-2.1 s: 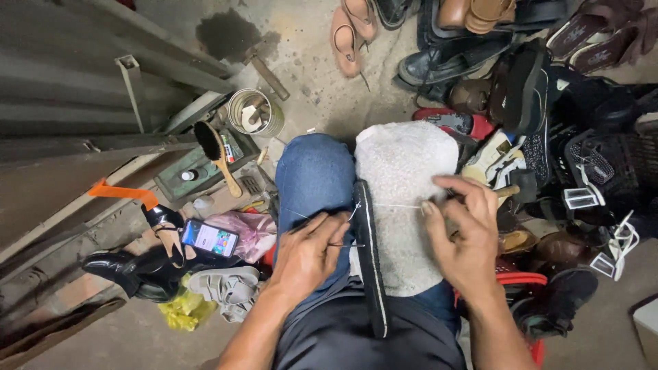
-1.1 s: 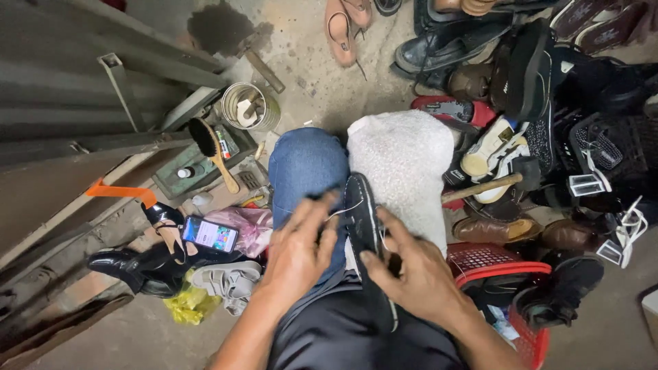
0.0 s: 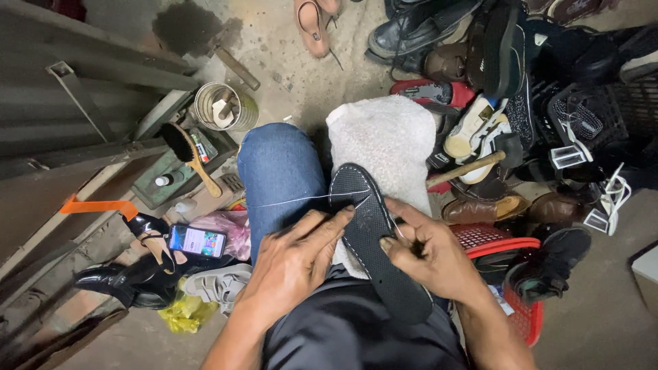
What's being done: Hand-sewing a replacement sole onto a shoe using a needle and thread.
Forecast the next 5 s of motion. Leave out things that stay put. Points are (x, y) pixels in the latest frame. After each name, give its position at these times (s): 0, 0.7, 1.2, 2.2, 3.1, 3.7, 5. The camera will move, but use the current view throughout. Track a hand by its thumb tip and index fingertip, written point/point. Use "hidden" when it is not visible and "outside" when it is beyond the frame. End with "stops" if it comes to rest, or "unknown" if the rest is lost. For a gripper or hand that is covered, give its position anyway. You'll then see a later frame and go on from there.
black shoe sole: (380, 245) (344, 234) (345, 239) (339, 243) (339, 243) (336, 244) (329, 245)
stitching awl needle: (358, 205) (324, 197) (324, 195) (317, 201) (280, 214) (318, 241) hidden
white thread: (308, 198) (308, 198) (308, 198) (343, 204) (305, 203) (309, 203) (272, 208)
left hand: (335, 236)/(352, 209) (299, 217)/(321, 203) (306, 213)/(326, 198) (321, 212)/(313, 210) (289, 220)/(278, 234) (321, 246)/(304, 264) (91, 253)/(94, 274)
right hand: (386, 244)/(418, 263) (336, 244)/(348, 199) (342, 244)/(347, 203) (350, 221)/(339, 188) (457, 228)/(481, 242) (343, 204)/(357, 213) (412, 202)/(427, 224)

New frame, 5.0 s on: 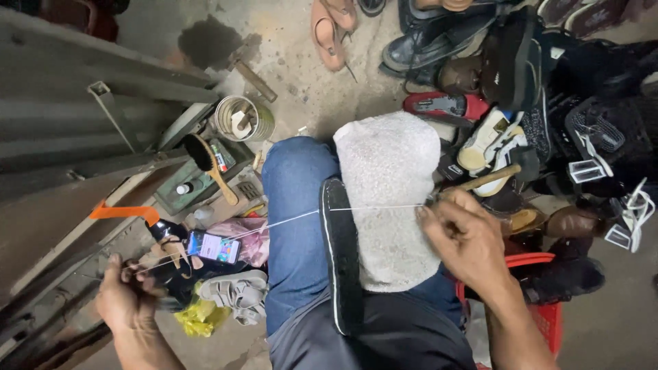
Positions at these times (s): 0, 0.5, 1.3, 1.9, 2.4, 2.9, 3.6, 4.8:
black shoe sole: (341, 257) (348, 255) (361, 249) (362, 252) (361, 253) (378, 248) (377, 248) (349, 254)
stitching awl needle: hidden hidden hidden (344, 256) (338, 232) (363, 219) (362, 220) (332, 218)
white thread: (288, 220) (287, 216) (304, 218) (289, 230) (317, 215) (317, 215) (317, 215) (353, 208)
left hand: (119, 258)/(121, 278) (140, 245)/(150, 254) (130, 258)/(139, 251) (327, 243)/(344, 221) (334, 247)/(335, 216) (334, 255)/(354, 227) (333, 253)/(351, 224) (322, 227)/(324, 222)
right hand: (424, 216)/(439, 238) (315, 283)/(338, 194) (356, 253)/(369, 201) (363, 257)/(372, 221) (359, 264)/(368, 218) (380, 249)/(366, 217) (383, 253)/(368, 217) (367, 221)/(373, 194)

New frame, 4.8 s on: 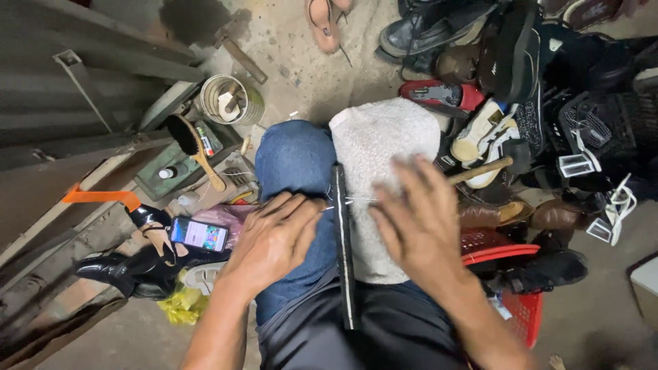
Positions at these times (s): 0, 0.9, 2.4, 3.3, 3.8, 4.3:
black shoe sole: (344, 245) (344, 245) (354, 245) stops
stitching awl needle: (329, 208) (317, 213) (338, 222) (349, 225) (350, 221) (114, 241)
white thread: (360, 198) (352, 202) (332, 204) (312, 202) (337, 198) (302, 209)
left hand: (318, 216)/(321, 211) (330, 228)/(307, 227) (327, 202)/(323, 187) (345, 248)/(344, 246) (337, 217)/(338, 212) (119, 248)/(118, 258)
right hand: (366, 211)/(375, 183) (373, 219)/(364, 181) (349, 256)/(358, 201) (359, 258)/(368, 199) (361, 257)/(368, 201) (420, 211)/(418, 201)

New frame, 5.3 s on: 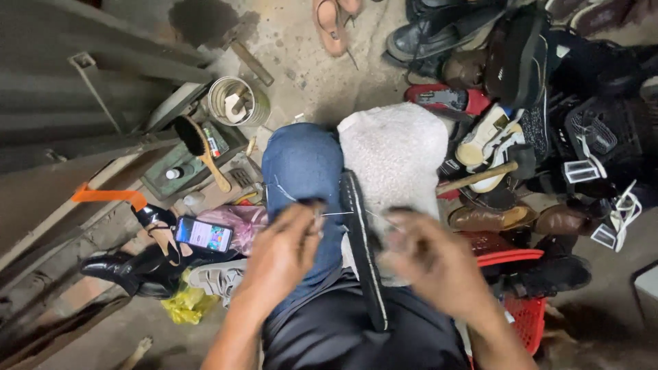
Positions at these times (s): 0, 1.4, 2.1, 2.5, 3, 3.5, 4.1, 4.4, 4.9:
black shoe sole: (364, 249) (383, 241) (397, 246) (400, 247) (379, 240) (366, 237) (356, 249) stops
stitching awl needle: (331, 214) (363, 234) (384, 225) (389, 223) (365, 219) (349, 219) (344, 214) stops
white thread: (293, 198) (308, 178) (308, 178) (308, 178) (308, 178) (308, 178) (315, 181) stops
left hand: (315, 232)/(326, 213) (333, 256)/(353, 237) (347, 257)/(368, 227) (352, 254)/(374, 227) (329, 250)/(355, 221) (318, 241)/(344, 218) (312, 236)/(342, 216) (339, 226)/(330, 229) (337, 222)/(335, 228)
right hand: (383, 260)/(402, 250) (398, 255)/(393, 215) (418, 258)/(412, 217) (417, 258)/(410, 219) (389, 255)/(395, 214) (361, 257)/(372, 226) (416, 233)/(407, 231) (371, 225)/(382, 205) (372, 221)/(359, 213)

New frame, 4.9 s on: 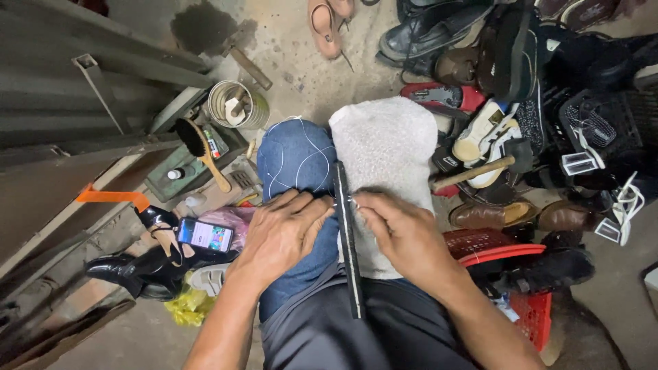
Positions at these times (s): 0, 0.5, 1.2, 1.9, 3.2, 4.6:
black shoe sole: (347, 239) (347, 239) (348, 239) (355, 236) (351, 236) (385, 222)
stitching awl needle: (333, 205) (264, 218) (324, 225) (347, 220) (325, 227) (356, 199)
white thread: (304, 164) (306, 198) (301, 185) (302, 171) (331, 207) (318, 199)
left hand: (329, 209)/(328, 216) (285, 233)/(258, 228) (329, 231)/(329, 213) (337, 200)/(341, 186) (325, 232)/(322, 200) (329, 232)/(345, 201)
right hand: (363, 208)/(352, 201) (374, 232)/(371, 191) (332, 259)/(357, 185) (356, 251)/(365, 189) (358, 228)/(363, 219) (415, 247)/(401, 214)

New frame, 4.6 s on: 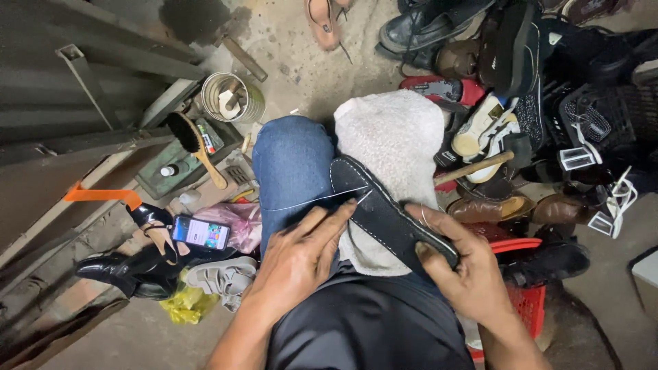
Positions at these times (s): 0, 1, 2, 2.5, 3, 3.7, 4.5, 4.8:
black shoe sole: (391, 220) (377, 227) (349, 227) (349, 227) (349, 227) (349, 227) (380, 220) (370, 225)
stitching awl needle: (362, 197) (343, 191) (334, 182) (337, 182) (318, 192) (294, 207) (330, 214) (335, 202)
white thread: (314, 200) (314, 200) (374, 184) (351, 181) (349, 186) (319, 187) (327, 186) (336, 186)
left hand: (334, 232)/(351, 200) (310, 220)/(332, 199) (304, 196)/(331, 179) (326, 187)/(335, 192) (330, 209)/(310, 202) (299, 215)/(301, 221) (326, 206)/(311, 223) (331, 207)/(334, 202)
right hand: (423, 246)/(407, 212) (373, 256)/(386, 213) (408, 202)/(418, 181) (383, 213)/(370, 207) (375, 202)/(360, 160) (432, 329)/(413, 293) (394, 278)/(426, 261) (374, 309)/(422, 277)

